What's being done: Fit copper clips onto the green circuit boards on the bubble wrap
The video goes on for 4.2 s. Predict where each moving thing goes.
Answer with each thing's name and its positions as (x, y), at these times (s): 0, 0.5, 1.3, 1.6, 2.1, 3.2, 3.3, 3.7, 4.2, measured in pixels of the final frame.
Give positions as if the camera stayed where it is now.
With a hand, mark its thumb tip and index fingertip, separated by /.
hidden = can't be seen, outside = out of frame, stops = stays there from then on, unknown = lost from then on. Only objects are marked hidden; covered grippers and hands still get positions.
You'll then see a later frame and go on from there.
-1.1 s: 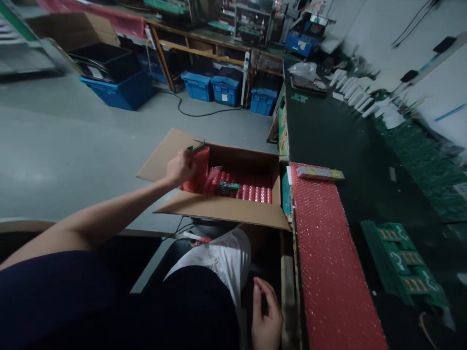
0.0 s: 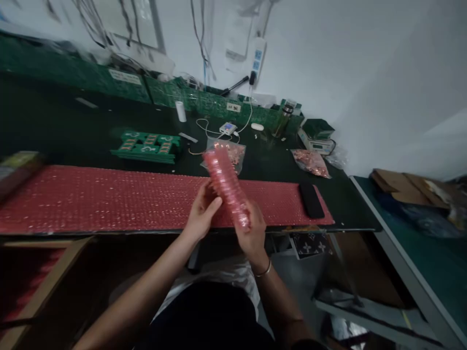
pink bubble wrap sheet: (228, 187) (245, 194) (288, 194) (285, 195) (291, 194) (292, 187) (283, 187) (257, 194) (234, 200)
left hand: (222, 192)/(215, 184) (244, 198)/(241, 193) (307, 218)/(304, 202) (313, 217)/(307, 203) (317, 208)/(315, 205) (309, 216)/(303, 197) (304, 218)/(296, 195) (267, 218)/(273, 205) (225, 226)/(229, 205)
right hand: (235, 215)/(239, 199) (274, 202)/(271, 198) (330, 203)/(316, 204) (311, 204)/(315, 199) unknown

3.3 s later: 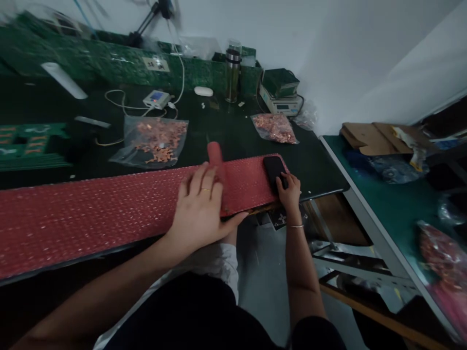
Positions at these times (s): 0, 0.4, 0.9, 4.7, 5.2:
pink bubble wrap sheet: (217, 177) (205, 183) (178, 195) hidden (128, 215)
left hand: (248, 212)/(238, 183) (216, 214)/(222, 196) (147, 244)/(143, 218) unknown
right hand: (278, 178)/(281, 174) (279, 179)/(281, 175) (278, 181)/(281, 176) (236, 187)/(238, 184) (228, 195)/(231, 187)

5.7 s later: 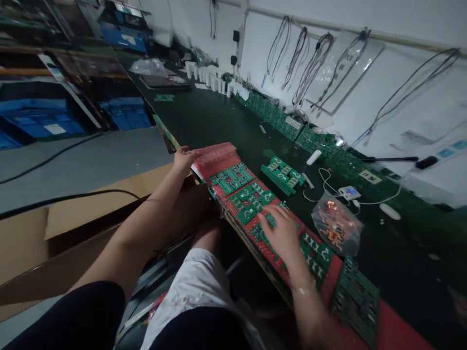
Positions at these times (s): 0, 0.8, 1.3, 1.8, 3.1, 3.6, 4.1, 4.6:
long yellowish box: hidden (204, 144) (216, 152) (239, 161) stops
green circuit board: (356, 299) (356, 299) (356, 299) (359, 286) (380, 320) (389, 329) stops
green circuit board: (312, 258) (312, 258) (312, 258) (312, 258) (337, 280) (352, 290) (352, 290) (342, 285)
green circuit board: (271, 229) (280, 225) (280, 225) (280, 225) (280, 225) (287, 226) (314, 257) (303, 249)
green circuit board: (231, 179) (238, 177) (240, 175) hidden (237, 177) stops
left hand: (198, 154)/(191, 146) (200, 152)/(197, 154) (210, 157)/(205, 152) unknown
right hand: (262, 216)/(261, 210) (210, 170)/(212, 163) (210, 170)/(212, 170) (336, 272)/(358, 281) (365, 334)/(378, 321) (348, 311)/(349, 297) (337, 286)/(331, 269) (324, 282)/(326, 266)

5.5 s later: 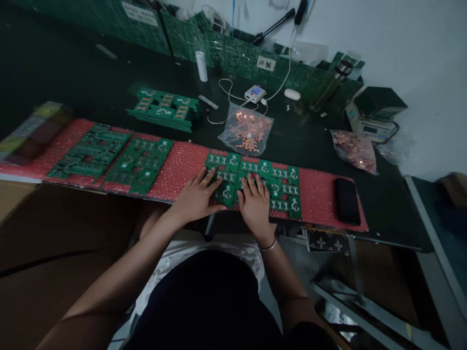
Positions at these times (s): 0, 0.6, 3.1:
green circuit board: (139, 163) (144, 159) (175, 168)
left hand: (225, 207)/(222, 179) (160, 173)/(129, 157) unknown
right hand: (239, 191)/(240, 179) (304, 193)/(305, 186) (301, 188)/(301, 183)

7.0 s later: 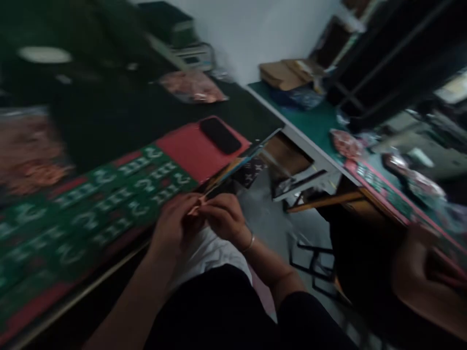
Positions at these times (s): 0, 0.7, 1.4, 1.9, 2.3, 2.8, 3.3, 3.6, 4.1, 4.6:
handful of copper clips: hidden (129, 228) (127, 229) (125, 224) (126, 225) (125, 226) (121, 232) (119, 230) stops
right hand: (196, 214)/(191, 211) (171, 220)/(147, 225) (166, 171)/(158, 174) (163, 179)/(150, 180) (137, 215)/(130, 212) (148, 213)/(127, 212) (156, 177)/(148, 180) (161, 175)/(149, 180) (156, 175)/(150, 178) (157, 175)/(151, 179)

